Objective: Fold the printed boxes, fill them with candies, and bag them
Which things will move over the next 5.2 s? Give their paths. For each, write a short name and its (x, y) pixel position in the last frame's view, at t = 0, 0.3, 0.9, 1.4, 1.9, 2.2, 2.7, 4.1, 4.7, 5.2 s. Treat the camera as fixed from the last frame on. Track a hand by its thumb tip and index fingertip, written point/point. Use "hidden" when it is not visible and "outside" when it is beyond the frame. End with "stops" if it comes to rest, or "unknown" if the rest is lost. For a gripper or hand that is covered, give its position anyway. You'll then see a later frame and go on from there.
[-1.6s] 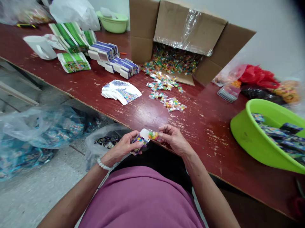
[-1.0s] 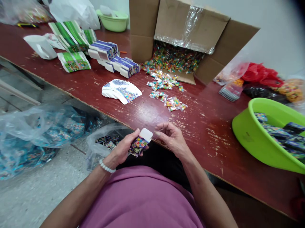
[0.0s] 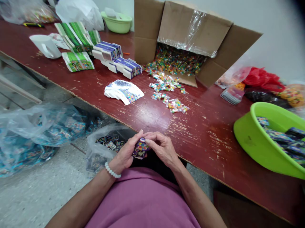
small purple printed candy box: (140, 149) (134, 144) hidden hidden hidden hidden hidden hidden hidden hidden
small purple printed candy box: hidden hidden (130, 94) (137, 113) (144, 146) (144, 143) (149, 141) (140, 142) (141, 145) (147, 148)
left hand: (143, 131)/(151, 134) (135, 130)/(141, 131) (133, 99)/(127, 94) (137, 113)/(134, 114) (155, 152)/(152, 156) (157, 145)/(153, 145) (151, 140)/(146, 126) (145, 128)/(151, 128) (146, 132)/(152, 133) (151, 143)/(152, 138)
right hand: (146, 140)/(145, 142) (144, 143)/(144, 135) (154, 134)/(153, 133) (156, 128)/(159, 122) (151, 135)/(150, 125) (151, 136)/(148, 137) (157, 132)/(156, 130) (148, 130)/(150, 134) (149, 137)/(148, 142) (162, 123)/(159, 122)

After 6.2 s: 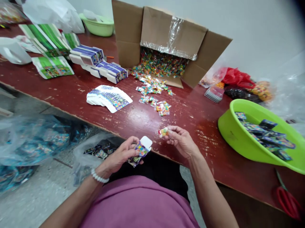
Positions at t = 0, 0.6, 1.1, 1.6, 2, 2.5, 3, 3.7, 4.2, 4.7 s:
small purple printed candy box: (139, 153) (139, 155) (138, 159) (137, 160) (137, 160) (133, 157) (130, 157) hidden hidden hidden
small purple printed candy box: hidden hidden hidden hidden hidden hidden hidden (109, 107) (133, 120) (136, 158)
left hand: (141, 153)/(139, 147) (140, 143)/(147, 146) (143, 146)/(146, 146) (140, 144)/(145, 144) (141, 145)/(145, 146) (135, 137)/(146, 140) (136, 142)/(141, 141) (114, 111)/(107, 104) (127, 131)/(122, 125) (138, 158)/(148, 158)
right hand: (169, 131)/(169, 130) (157, 141)/(154, 140) (144, 148)/(144, 145) (146, 147)/(140, 144) (146, 148)/(141, 145) (140, 150)/(139, 148) (136, 156)/(133, 151) (148, 139)/(147, 137) (149, 130)/(150, 126) (141, 145)/(139, 136)

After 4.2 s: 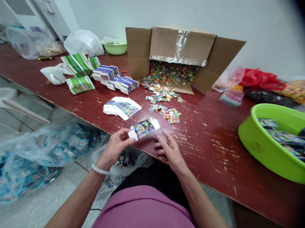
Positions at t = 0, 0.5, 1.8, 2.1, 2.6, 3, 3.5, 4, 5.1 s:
small purple printed candy box: (143, 129) (146, 168) (149, 166) (149, 162) (145, 164) (145, 166) (144, 165) (149, 167) (131, 159)
left hand: (137, 139)/(133, 133) (147, 167)/(157, 168) (151, 158)/(149, 153) (149, 153)/(150, 149) (146, 147)/(153, 159) (146, 149)/(152, 164) (146, 150)/(153, 155) (151, 159)/(154, 157) (135, 163)/(138, 157)
right hand: (159, 139)/(160, 134) (150, 154)/(148, 145) (154, 151)/(155, 146) (155, 149)/(155, 149) (152, 152)/(148, 152) (154, 152)/(150, 153) (151, 152)/(151, 155) (168, 128)/(167, 126) (174, 122)/(178, 122)

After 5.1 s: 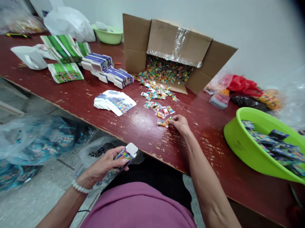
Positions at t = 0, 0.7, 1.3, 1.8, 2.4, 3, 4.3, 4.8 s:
small purple printed candy box: (124, 156) (143, 156) (141, 161) (139, 160) (139, 159) (138, 158) (140, 160) (140, 161)
small clear candy packet: (168, 122) (151, 151) hidden hidden hidden hidden hidden hidden
left hand: (129, 160)/(132, 155) (153, 160)/(152, 153) (145, 145)/(149, 149) (140, 140)/(150, 142) (142, 142)/(147, 144) (138, 141)/(148, 142) (139, 141)/(151, 142) (143, 146)/(148, 145)
right hand: (168, 120)/(172, 120) (153, 149)/(153, 151) (149, 149)/(147, 150) (145, 151)/(147, 151) (145, 150)/(144, 146) (143, 150)/(146, 143) (145, 149)/(145, 151) (140, 162)/(142, 154)

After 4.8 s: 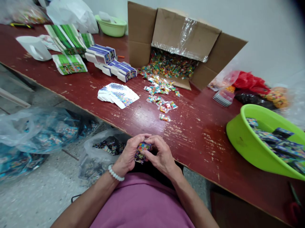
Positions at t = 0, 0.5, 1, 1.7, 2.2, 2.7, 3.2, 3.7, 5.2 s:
small purple printed candy box: hidden hidden (126, 100) (145, 153) (149, 139) (150, 145) (147, 151) (145, 149) (131, 145)
small clear candy packet: (165, 118) (165, 118) (165, 118) (165, 118) (165, 118) (165, 118) (165, 118) (165, 118) (153, 133)
left hand: (146, 137)/(151, 137) (115, 121)/(113, 115) (127, 103)/(121, 99) (157, 157)/(154, 161) (155, 145)/(153, 144) (151, 143)/(149, 131) (150, 142)/(145, 132) (147, 135)/(153, 142) (132, 145)/(127, 140)
right hand: (143, 152)/(145, 144) (156, 132)/(155, 131) (157, 132)/(155, 132) (150, 141)/(148, 131) (155, 137)/(153, 139) (157, 135)/(156, 133) (154, 137)/(154, 137) (150, 138)/(151, 138) (159, 133)/(160, 130)

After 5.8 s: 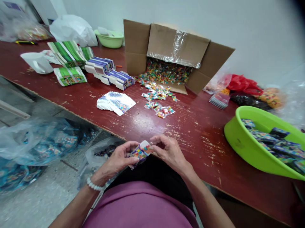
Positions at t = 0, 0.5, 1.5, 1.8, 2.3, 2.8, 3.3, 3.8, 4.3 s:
small purple printed candy box: hidden hidden hidden hidden hidden (124, 106) (136, 128) (144, 159) (144, 149)
left hand: (142, 158)/(141, 148) (143, 139)/(149, 146) (143, 136)/(154, 143) (142, 140)/(150, 139) (116, 139)/(118, 136) (127, 108)/(120, 105) (136, 128)/(132, 127) (154, 162)/(153, 163) (156, 150)/(153, 151)
right hand: (150, 147)/(148, 145) (153, 142)/(154, 136) (146, 146)/(149, 148) (144, 149)/(142, 149) (151, 141)/(150, 141) (151, 142)/(150, 142) (153, 134)/(155, 128) (150, 142)/(148, 138) (152, 141)/(149, 144)

